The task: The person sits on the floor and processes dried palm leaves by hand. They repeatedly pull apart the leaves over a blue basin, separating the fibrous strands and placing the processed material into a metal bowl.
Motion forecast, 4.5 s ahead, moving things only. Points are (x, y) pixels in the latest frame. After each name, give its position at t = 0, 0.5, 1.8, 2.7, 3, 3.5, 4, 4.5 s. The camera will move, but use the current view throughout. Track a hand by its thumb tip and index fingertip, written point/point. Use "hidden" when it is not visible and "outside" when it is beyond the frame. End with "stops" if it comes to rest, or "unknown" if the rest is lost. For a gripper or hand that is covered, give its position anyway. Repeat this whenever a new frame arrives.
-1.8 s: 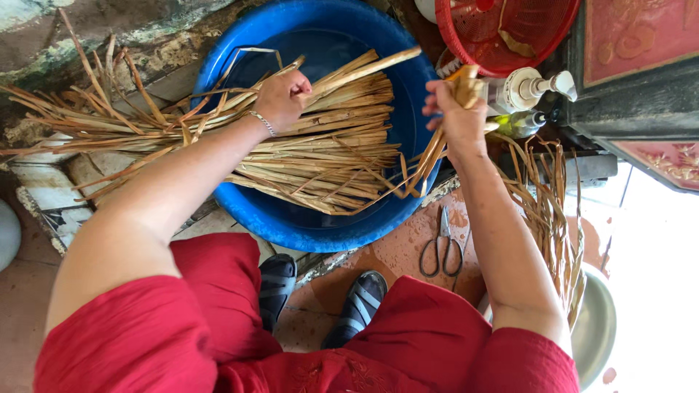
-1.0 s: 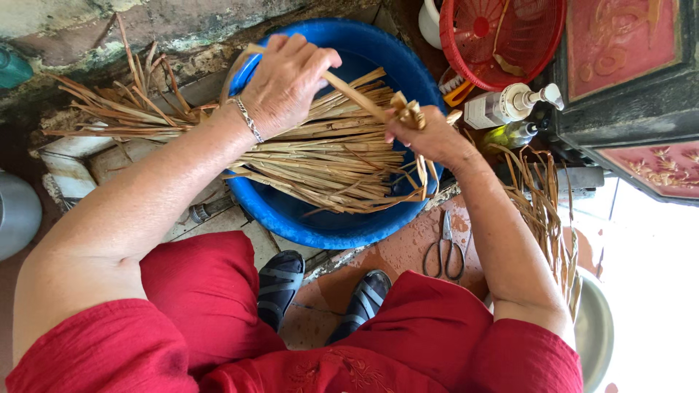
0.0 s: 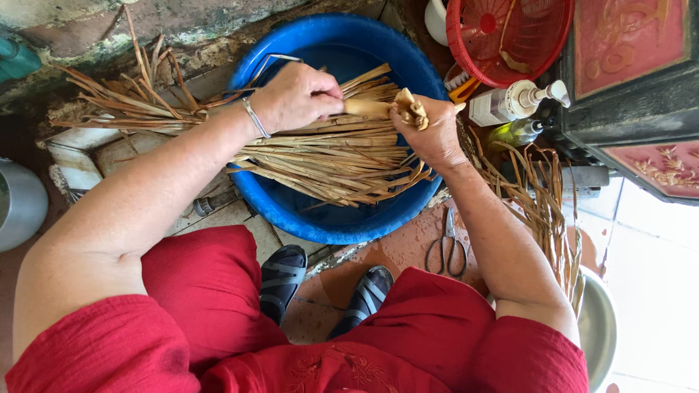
small bunch of dried leaves: (412, 115) (412, 117) (402, 112) (464, 103) (464, 96) (417, 112) (418, 109) (412, 112)
single dried leaf strip: (358, 107) (357, 88) (369, 107) (410, 86) hidden hidden hidden hidden
single dried leaf strip: hidden hidden hidden hidden (370, 94) (342, 74) (364, 88) (374, 108)
left hand: (341, 107)/(339, 109) (349, 83)/(342, 75) (370, 97)/(371, 95) (355, 117)/(360, 128) (344, 107)/(348, 100) (340, 78)/(339, 66) (354, 96)/(354, 98) (371, 109)/(362, 113)
right hand: (392, 112)/(394, 111) (383, 115)/(387, 113) (378, 107)/(379, 102) (501, 40)/(484, 35) (489, 53)/(478, 29) (388, 110)/(386, 111) (391, 103)/(385, 99) (384, 110)/(384, 111)

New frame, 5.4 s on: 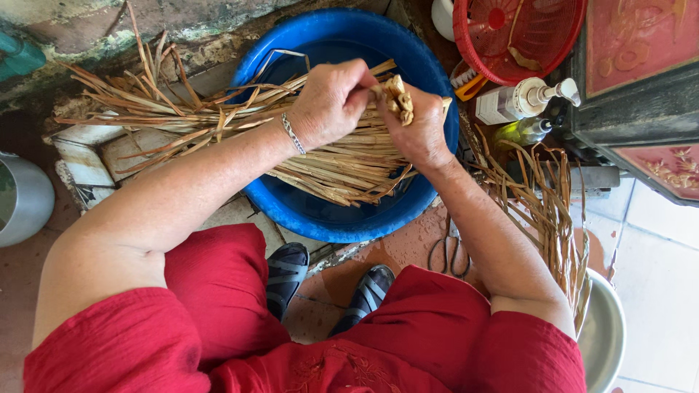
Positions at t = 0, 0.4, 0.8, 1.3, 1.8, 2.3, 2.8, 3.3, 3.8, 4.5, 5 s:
small bunch of dried leaves: (399, 107) (444, 105) (453, 106) (464, 133) (448, 146) (436, 104) (423, 113) (423, 101) (420, 105) (411, 106) (426, 111)
single dried leaf strip: (375, 91) (370, 34) (419, 106) hidden hidden hidden hidden hidden hidden hidden hidden
single dried leaf strip: hidden hidden hidden hidden (304, 84) (388, 93) (359, 83) (368, 81) (371, 98) (382, 102) (386, 42)
left hand: (369, 91)/(368, 88) (348, 49)/(350, 41) (353, 153)/(362, 138) (337, 136)/(331, 135) (301, 92)/(300, 95) (389, 94)/(390, 87) (341, 79)/(344, 62) (358, 88)/(353, 91) (363, 100)/(356, 107) (375, 107)/(383, 100) (367, 58)/(370, 44)
right hand: (378, 98)/(376, 91) (447, 53)/(425, 62) (481, 50)/(468, 47) (505, 65)/(486, 76) (452, 97)/(448, 101) (417, 83)/(422, 69) (398, 112)/(404, 121) (401, 96)/(402, 96) (393, 100)/(400, 104) (391, 99)/(393, 96) (406, 77)/(417, 45)

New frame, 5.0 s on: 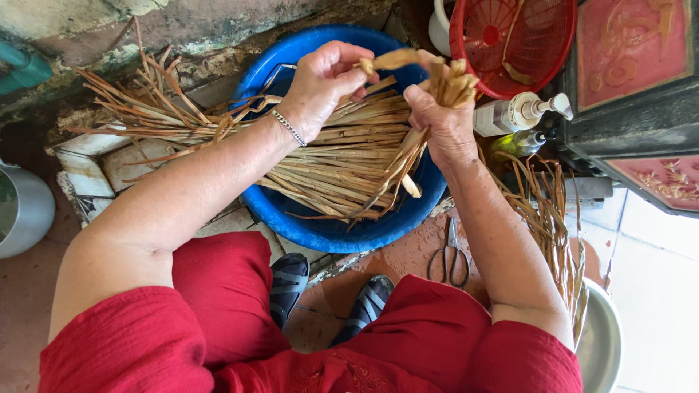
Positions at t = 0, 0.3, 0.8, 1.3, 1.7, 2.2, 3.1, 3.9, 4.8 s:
small bunch of dried leaves: (426, 126) (428, 124) (477, 130) (427, 119) (434, 114) (426, 122) (411, 119) (455, 104) (422, 118)
single dried leaf strip: (388, 61) (412, 92) hidden hidden hidden hidden hidden hidden hidden
single dried leaf strip: hidden hidden (377, 80) (371, 86) (382, 92) (387, 114) (383, 114) (368, 89) (379, 97)
left hand: (369, 75)/(372, 63) (386, 110)/(391, 89) (343, 85)/(351, 78) (354, 79)/(355, 72) (369, 101)/(366, 103) (378, 116)/(371, 118) (384, 118)/(384, 108) (331, 92)/(336, 86) (364, 99)/(360, 110)
right hand: (407, 94)/(416, 63) (434, 67)/(433, 71) (512, 54)/(520, 37) (403, 112)/(405, 125) (408, 106)/(407, 109) (404, 113)/(407, 114) (392, 113)/(393, 108) (434, 92)/(438, 75) (405, 108)/(407, 105)

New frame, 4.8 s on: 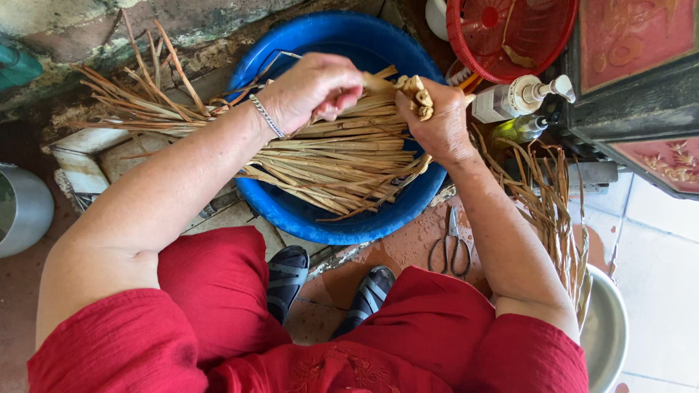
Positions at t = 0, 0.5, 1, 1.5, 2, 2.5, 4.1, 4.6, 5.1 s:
small bunch of dried leaves: (418, 104) (420, 102) (411, 102) (407, 106) (431, 122) (437, 108) (444, 115) (334, 182) (330, 181)
large pile of dried leaves: (293, 147) (293, 147) (293, 147) (293, 147) (293, 147) (293, 147) (293, 147) (305, 140) (307, 143)
single dried leaf strip: (374, 83) (376, 95) (381, 99) (379, 94) (382, 48) (425, 97) hidden hidden hidden
left hand: (358, 86)/(354, 97) (363, 97)/(355, 101) (381, 108)/(388, 83) (377, 98)/(377, 89) (357, 58)/(359, 46) (361, 159)/(381, 159) (304, 129)/(294, 105) (300, 207)/(314, 165) (291, 205)/(312, 172)
right hand: (400, 93)/(402, 90) (396, 93)/(400, 94) (395, 91)/(396, 90) (390, 96)/(389, 94) (448, 45)/(425, 58) (465, 41)/(444, 38) (532, 80)/(519, 90) (368, 192)/(351, 172) (351, 191)/(348, 171)

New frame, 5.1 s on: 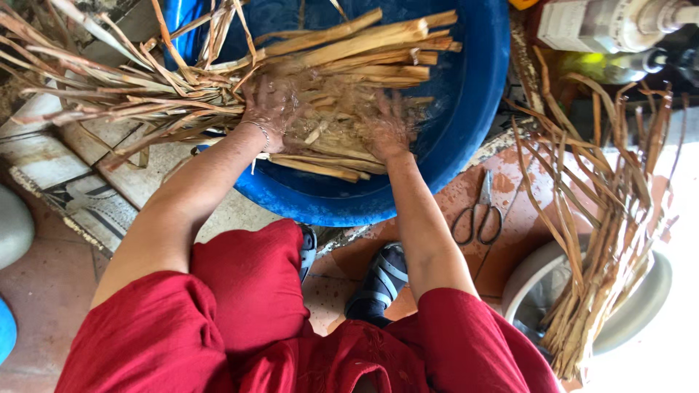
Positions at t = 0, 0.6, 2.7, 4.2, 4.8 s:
small bunch of dried leaves: (333, 115) (498, 134) hidden hidden hidden
large pile of dried leaves: (289, 87) (292, 150) (275, 244) stops
single dried leaf strip: hidden hidden (327, 72) (347, 123) (341, 138)
left hand: (289, 151)/(310, 104) (288, 118)/(295, 66) (332, 94)/(319, 69) (313, 122)/(311, 123) (321, 132)/(318, 119)
right hand: (361, 126)/(355, 100) (590, 121)/(591, 117) (649, 207)/(658, 206) (403, 138)/(394, 133) (369, 161)/(376, 167)

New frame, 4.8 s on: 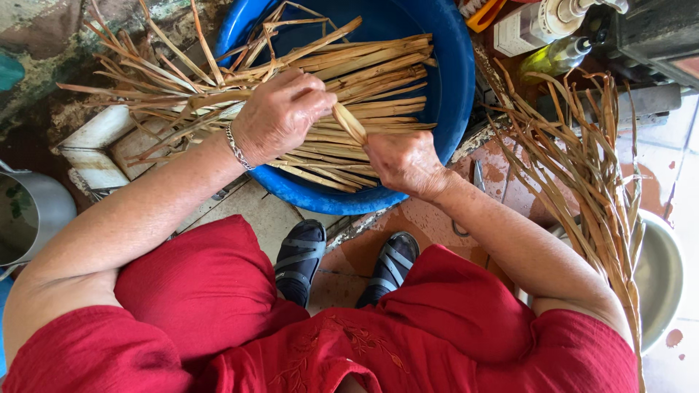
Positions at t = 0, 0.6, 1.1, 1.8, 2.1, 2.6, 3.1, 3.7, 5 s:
single dried leaf strip: (346, 120) (350, 114) (360, 132) (358, 125) (354, 117) (345, 114) (338, 101) (340, 103) (356, 119)
left hand: (330, 110)/(328, 100) (340, 123)/(333, 107) (347, 140)/(342, 134) (356, 130)/(358, 116) (352, 119)/(355, 108) (331, 124)/(343, 96) (320, 97)/(323, 79) (336, 113)/(330, 96) (356, 118)/(355, 107)
right hand: (370, 144)/(376, 148) (368, 135)/(367, 126) (376, 130)/(380, 135) (370, 128)/(368, 130) (361, 128)/(359, 124) (370, 129)/(364, 87) (383, 123)/(379, 126) (376, 126)/(374, 111) (370, 120)/(365, 116)

